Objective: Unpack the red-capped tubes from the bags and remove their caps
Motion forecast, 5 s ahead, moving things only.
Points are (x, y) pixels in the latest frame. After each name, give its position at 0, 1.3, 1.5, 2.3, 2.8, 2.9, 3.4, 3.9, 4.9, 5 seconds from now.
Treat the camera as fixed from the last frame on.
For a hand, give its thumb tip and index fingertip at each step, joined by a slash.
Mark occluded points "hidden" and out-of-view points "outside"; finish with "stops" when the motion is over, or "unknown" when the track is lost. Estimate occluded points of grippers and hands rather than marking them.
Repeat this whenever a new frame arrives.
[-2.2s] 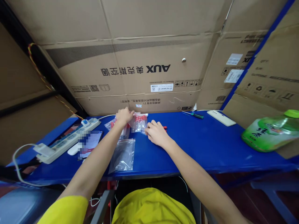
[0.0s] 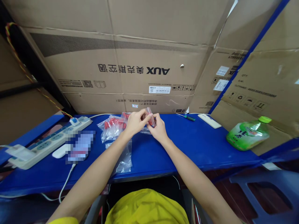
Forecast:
clear zip bag: (149, 119) (149, 124) (149, 124) (150, 126) (149, 112) (147, 112) (145, 112) (147, 116) stops
left hand: (150, 115)/(146, 120) (151, 117)/(150, 122) (150, 119)/(148, 122) (153, 120)/(153, 121) (148, 111)/(149, 115) (148, 111)/(149, 113) (147, 110)/(149, 105) (149, 113)/(152, 112) (148, 114)/(144, 120) (147, 113)/(143, 120)
right hand: (147, 123)/(151, 121) (150, 118)/(152, 123) (150, 118)/(151, 123) (150, 119)/(148, 118) (153, 116)/(152, 112) (151, 117)/(151, 113) (149, 117)/(149, 121) (147, 120)/(148, 124) (149, 118)/(148, 123) (150, 117)/(148, 122)

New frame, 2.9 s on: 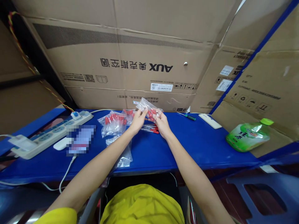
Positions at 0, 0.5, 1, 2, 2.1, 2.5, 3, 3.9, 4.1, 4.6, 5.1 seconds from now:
clear zip bag: (148, 108) (146, 108) (148, 113) (150, 114) (150, 113) (150, 116) (150, 111) (141, 102) (132, 101) (135, 103) (141, 104)
bunch of red-capped tubes: (150, 112) (149, 114) (149, 120) (151, 119) (151, 119) (152, 120) (152, 119) (152, 118) (153, 118) (152, 124) (151, 124)
left hand: (149, 108)/(150, 110) (148, 107)/(150, 102) (150, 109)/(154, 109) (149, 111)/(145, 117) (148, 110)/(144, 117) (149, 113)/(143, 118) (148, 110)/(143, 117) (141, 104)/(139, 110) (133, 103)/(133, 110) (137, 106)/(136, 111) (144, 110)/(140, 108)
right hand: (152, 114)/(152, 110) (150, 114)/(150, 118) (148, 116)/(148, 121) (150, 115)/(148, 120) (151, 114)/(149, 119) (150, 114)/(147, 122) (152, 114)/(151, 119) (149, 121)/(154, 125) (153, 123)/(157, 125) (154, 125)/(153, 123) (153, 117)/(155, 111)

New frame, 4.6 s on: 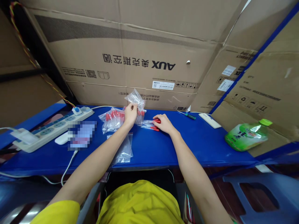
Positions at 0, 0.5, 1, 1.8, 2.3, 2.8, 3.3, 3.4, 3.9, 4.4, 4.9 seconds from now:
clear zip bag: (135, 100) (142, 101) (146, 109) (143, 112) (142, 115) (144, 121) (143, 123) (144, 123) (142, 120) (137, 129) (124, 147)
left hand: (137, 103)/(137, 108) (145, 107)/(141, 106) (143, 102)/(142, 97) (139, 103)/(138, 106) (139, 102)/(138, 105) (151, 113)/(150, 113) (151, 114)/(150, 115) (152, 114)/(151, 115) (147, 107)/(145, 111) (136, 109)/(131, 114) (114, 131)/(107, 124)
right hand: (154, 122)/(153, 120) (154, 114)/(155, 109) (154, 113)/(155, 116) (155, 112)/(156, 112) (155, 112)/(156, 113) (151, 114)/(153, 115) (149, 116)/(151, 118) (149, 116)/(151, 117) (148, 114)/(150, 118) (147, 115)/(143, 114) (140, 122)/(138, 121)

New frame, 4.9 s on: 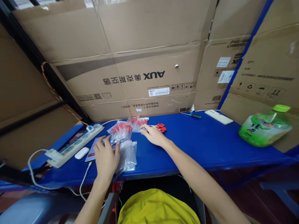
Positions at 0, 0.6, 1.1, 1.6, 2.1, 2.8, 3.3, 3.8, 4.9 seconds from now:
clear zip bag: (139, 124) (139, 124) (139, 124) (139, 117) (135, 120) (142, 124) (143, 125) (143, 121) (143, 118)
bunch of red-capped tubes: (140, 123) (140, 123) (139, 123) (140, 115) (137, 120) (141, 124) (144, 127) (143, 121) (145, 119)
left hand: (119, 142)/(112, 137) (137, 156)/(135, 141) (120, 135)/(126, 130) (137, 108)/(137, 114) (140, 113)/(139, 118) (146, 118)/(144, 123) (145, 119)/(146, 123) (142, 115)/(142, 121) (142, 116)/(144, 119)
right hand: (141, 130)/(140, 130) (144, 120)/(147, 117) (146, 119)/(147, 118) (147, 109)/(146, 110) (140, 118)/(141, 118) (145, 122)/(146, 123) (145, 121)/(148, 124) (149, 117)/(151, 121) (148, 118)/(149, 115)

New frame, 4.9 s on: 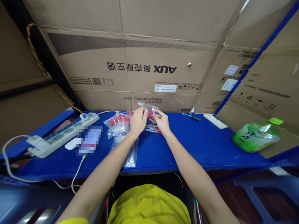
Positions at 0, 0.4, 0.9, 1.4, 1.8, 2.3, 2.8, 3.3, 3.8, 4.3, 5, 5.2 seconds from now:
clear zip bag: (149, 113) (146, 108) (144, 111) (145, 111) (146, 111) (151, 111) (150, 111) (136, 101) (132, 107) (137, 108) (143, 107) (149, 107)
bunch of red-capped tubes: (151, 114) (149, 112) (146, 116) (147, 117) (147, 117) (149, 117) (150, 118) (152, 115) (156, 120) (156, 121) (154, 123) (154, 123)
left hand: (147, 111)/(147, 114) (144, 107)/(144, 111) (145, 110)/(143, 111) (147, 111)/(144, 111) (146, 109)/(144, 111) (148, 112)/(145, 115) (147, 112)/(146, 114) (132, 105)/(132, 108) (131, 106)/(130, 109) (134, 108)/(134, 111) (140, 109)/(139, 112) (147, 111)/(144, 112)
right hand: (152, 113)/(152, 110) (151, 113)/(152, 110) (147, 115)/(148, 119) (146, 117)/(148, 122) (145, 120)/(147, 123) (147, 118)/(147, 121) (148, 118)/(149, 120) (149, 120)/(152, 122) (159, 123)/(158, 122) (158, 121)/(157, 120) (155, 118)/(155, 116) (157, 111)/(155, 111)

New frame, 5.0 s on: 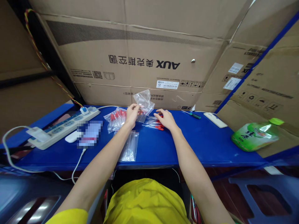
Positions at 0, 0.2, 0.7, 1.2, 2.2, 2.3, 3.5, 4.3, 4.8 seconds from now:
clear zip bag: (144, 103) (150, 103) (147, 112) (148, 114) (148, 116) (149, 117) (144, 118) stops
left hand: (141, 105)/(139, 108) (147, 107)/(145, 108) (143, 104)/(140, 101) (142, 103)/(140, 108) (145, 106)/(145, 102) (150, 107)/(150, 107) (150, 106)/(148, 110) (153, 110)/(151, 112) (154, 110)/(150, 112)
right hand: (155, 114)/(155, 112) (158, 108)/(156, 108) (156, 112)/(155, 111) (160, 107)/(157, 110) (154, 110)/(154, 112) (152, 111)/(153, 113) stops

